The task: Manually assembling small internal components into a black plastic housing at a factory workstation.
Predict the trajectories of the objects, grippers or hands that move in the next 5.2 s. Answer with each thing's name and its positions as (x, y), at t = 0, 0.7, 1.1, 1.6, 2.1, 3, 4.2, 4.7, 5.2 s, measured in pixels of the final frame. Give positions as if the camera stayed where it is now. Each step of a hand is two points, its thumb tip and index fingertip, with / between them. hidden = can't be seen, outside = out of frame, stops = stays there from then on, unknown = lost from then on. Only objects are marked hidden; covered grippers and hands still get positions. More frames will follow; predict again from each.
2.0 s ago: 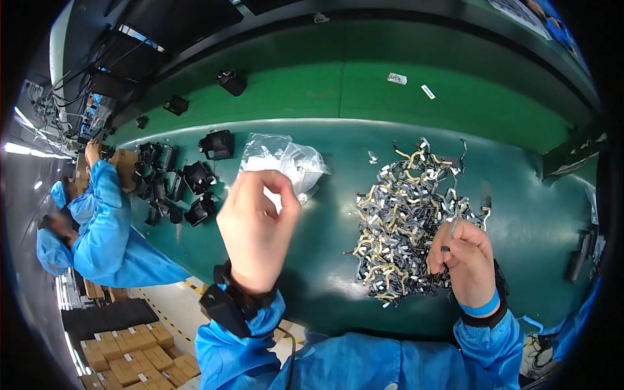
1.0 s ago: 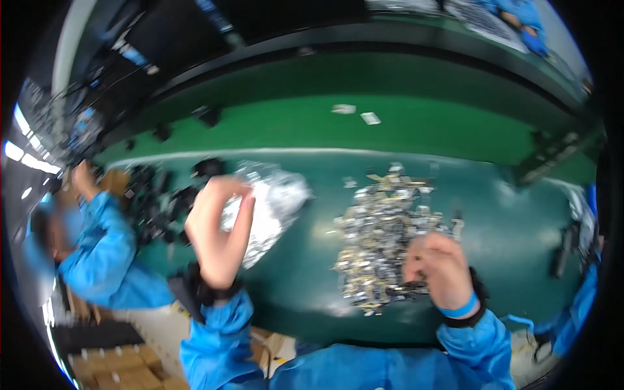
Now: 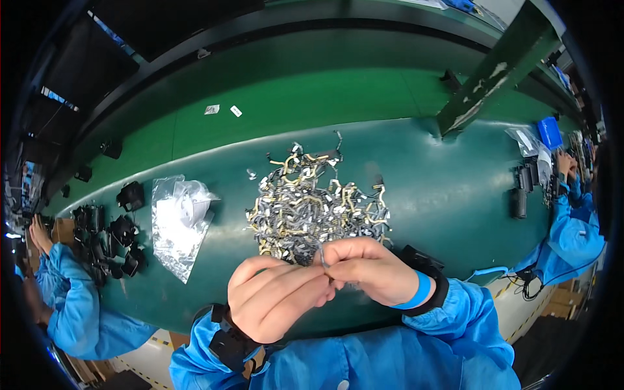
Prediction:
black plastic housing: (449, 81) (416, 68) (404, 64) (279, 237) (281, 227) (331, 205) (341, 203) (335, 203) (309, 236)
thin flex ribbon cable: (323, 259) (240, 253) (202, 236) hidden hidden (293, 215) (327, 206) (322, 211) (291, 232)
left hand: (316, 285)/(320, 279) (237, 255)/(230, 253) (230, 264)/(191, 237) (303, 234)/(241, 191) (283, 224)/(237, 187) (229, 283)/(265, 226) (266, 286)/(320, 230) (262, 285)/(324, 235) (292, 243)/(264, 249)
right hand: (328, 270)/(334, 285) (420, 71)/(456, 55) (411, 76)/(415, 69) (317, 228)/(309, 181) (334, 242)/(362, 178) (326, 256)/(355, 187) (320, 260)/(363, 193) (322, 257)/(349, 192) (311, 278)/(329, 220)

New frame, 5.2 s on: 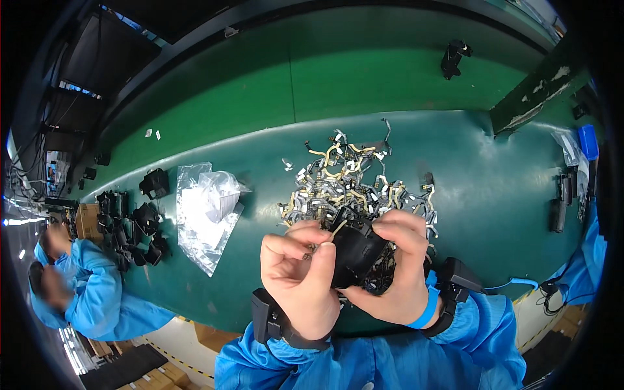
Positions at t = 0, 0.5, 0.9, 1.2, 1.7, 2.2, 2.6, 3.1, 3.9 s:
black plastic housing: (355, 252) (353, 242) (351, 244) (353, 241) (372, 223) (359, 245) (357, 252) (361, 255) (365, 260)
thin flex ribbon cable: (331, 235) (339, 235) (346, 232) (353, 218) (379, 203) (367, 232) (375, 247) (379, 254) (377, 246)
left hand: (332, 247)/(300, 253) (334, 240)/(307, 260) (338, 239)/(307, 248) (343, 251)/(329, 233) (358, 278)/(364, 225) (381, 270)/(341, 233) (375, 274)/(349, 241) (373, 282)/(351, 248) (369, 298)/(351, 248)
right hand: (347, 281)/(377, 226) (353, 274)/(372, 221) (356, 274)/(362, 227) (356, 270)/(366, 222) (365, 258)/(386, 206) (362, 276)/(354, 238) (386, 257)/(388, 232) (399, 241)/(406, 233) (398, 240)/(399, 233)

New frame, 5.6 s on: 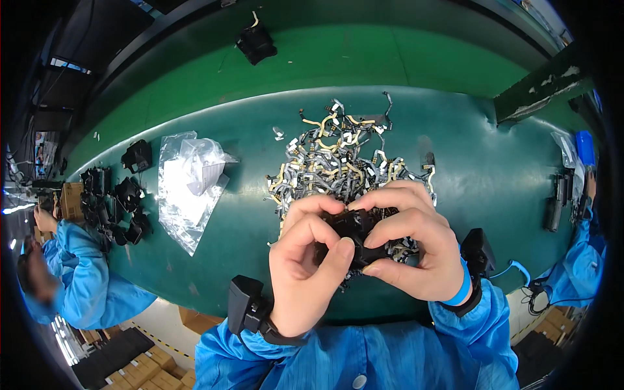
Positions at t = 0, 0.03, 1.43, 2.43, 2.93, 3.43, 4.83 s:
black plastic housing: (351, 239) (352, 239) (356, 251) (357, 261) (353, 270) (366, 91) (224, 45)
thin flex ribbon cable: hidden hidden hidden hidden hidden (367, 86) (200, 54)
left hand: (351, 246)/(342, 251) (351, 247)/(342, 252) (321, 263)/(330, 257) (332, 268)/(336, 259) (344, 276)/(342, 257) (303, 232)/(277, 194) (318, 215)/(311, 190)
right hand: (365, 270)/(371, 243) (365, 271)/(371, 245) (367, 278)/(370, 259) (367, 283)/(366, 246) (369, 289)/(365, 251) (367, 93)/(382, 44) (386, 166)/(390, 164)

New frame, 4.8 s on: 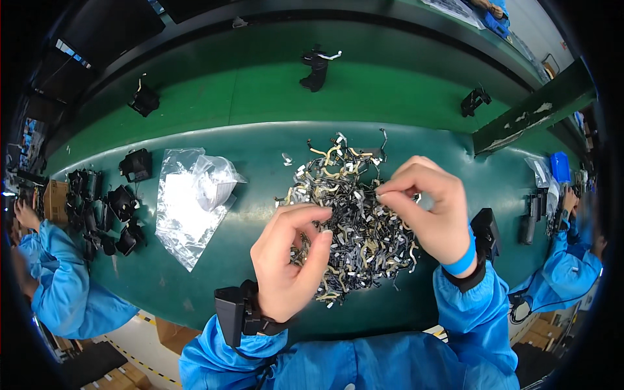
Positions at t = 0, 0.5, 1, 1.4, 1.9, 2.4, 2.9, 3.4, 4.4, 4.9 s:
thin flex ribbon cable: hidden hidden hidden (373, 238) (373, 235) (351, 249) (371, 243) (403, 213) (367, 259) (338, 275)
left hand: (326, 234)/(323, 212) (346, 246)/(346, 218) (328, 236)/(326, 212) (349, 254)/(351, 227) (348, 259)/(359, 249) (333, 255)/(341, 243) (325, 246)/(334, 236) (184, 186)/(185, 181) (346, 280)/(362, 264) (337, 286)/(331, 290)
right hand: (385, 193)/(389, 191) (389, 204)/(382, 207) (390, 226)/(396, 221) (379, 242)/(384, 235) (368, 259)/(375, 252) (356, 257)/(364, 251) (365, 252)/(372, 248) (384, 236)/(393, 233) (376, 264)/(379, 271) (348, 288)/(344, 297)

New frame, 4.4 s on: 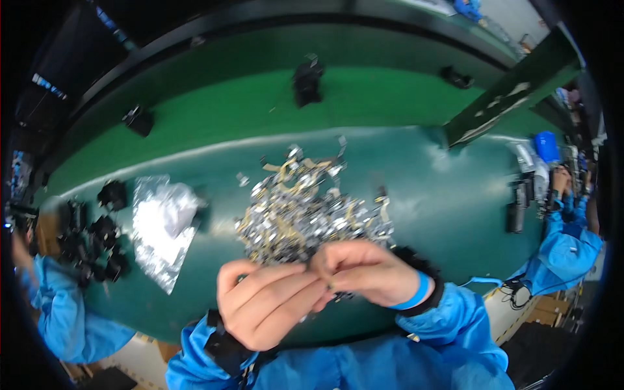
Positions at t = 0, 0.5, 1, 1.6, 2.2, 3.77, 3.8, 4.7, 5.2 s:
black plastic housing: (456, 77) (456, 77) (456, 77) (426, 64) (344, 226) (348, 228) (347, 228) (341, 225) (326, 250)
thin flex ribbon cable: (325, 274) (292, 293) (248, 313) (268, 274) (293, 224) (325, 216) (325, 216) (335, 216) (333, 240)
left hand: (307, 295)/(318, 280) (296, 302)/(286, 308) (249, 309)/(238, 307) (235, 276)/(229, 273) (216, 268)/(248, 229) (286, 282)/(308, 234) (286, 282)/(310, 236) (285, 303)/(317, 240) (331, 291)/(302, 252)
right hand: (331, 279)/(339, 285) (300, 307)/(301, 314) (354, 99)/(381, 89) (406, 63)/(439, 67) (332, 253)/(375, 182) (324, 272)/(350, 211) (323, 275)/(351, 211) (329, 266)/(335, 217) (323, 280)/(312, 248)

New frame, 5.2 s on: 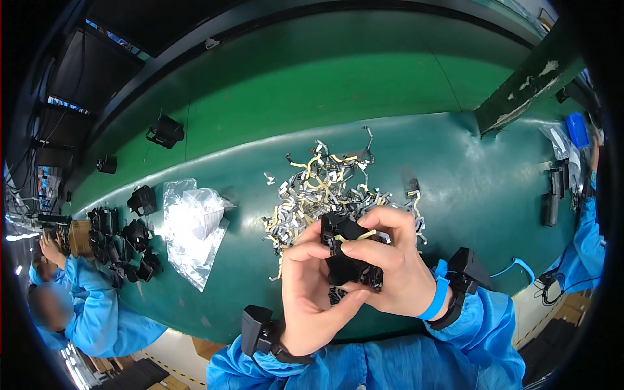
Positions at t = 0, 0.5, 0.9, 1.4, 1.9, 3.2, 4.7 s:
black plastic housing: (349, 252) (349, 255) (360, 268) (354, 277) (353, 265) (358, 271) (371, 88)
thin flex ribbon cable: (361, 237) (362, 255) (366, 252) (355, 252) (351, 240) hidden hidden
left hand: (358, 290)/(328, 251) (359, 286)/(330, 256) (363, 304)/(342, 258) (334, 313)/(337, 241) (360, 298)/(342, 256) (338, 278)/(333, 267) (302, 255)/(289, 225)
right hand: (352, 277)/(338, 248) (380, 261)/(376, 237) (389, 245)/(388, 234) (392, 265)/(382, 248) (367, 285)/(369, 245) (370, 291)/(367, 278) (373, 88)/(388, 49)

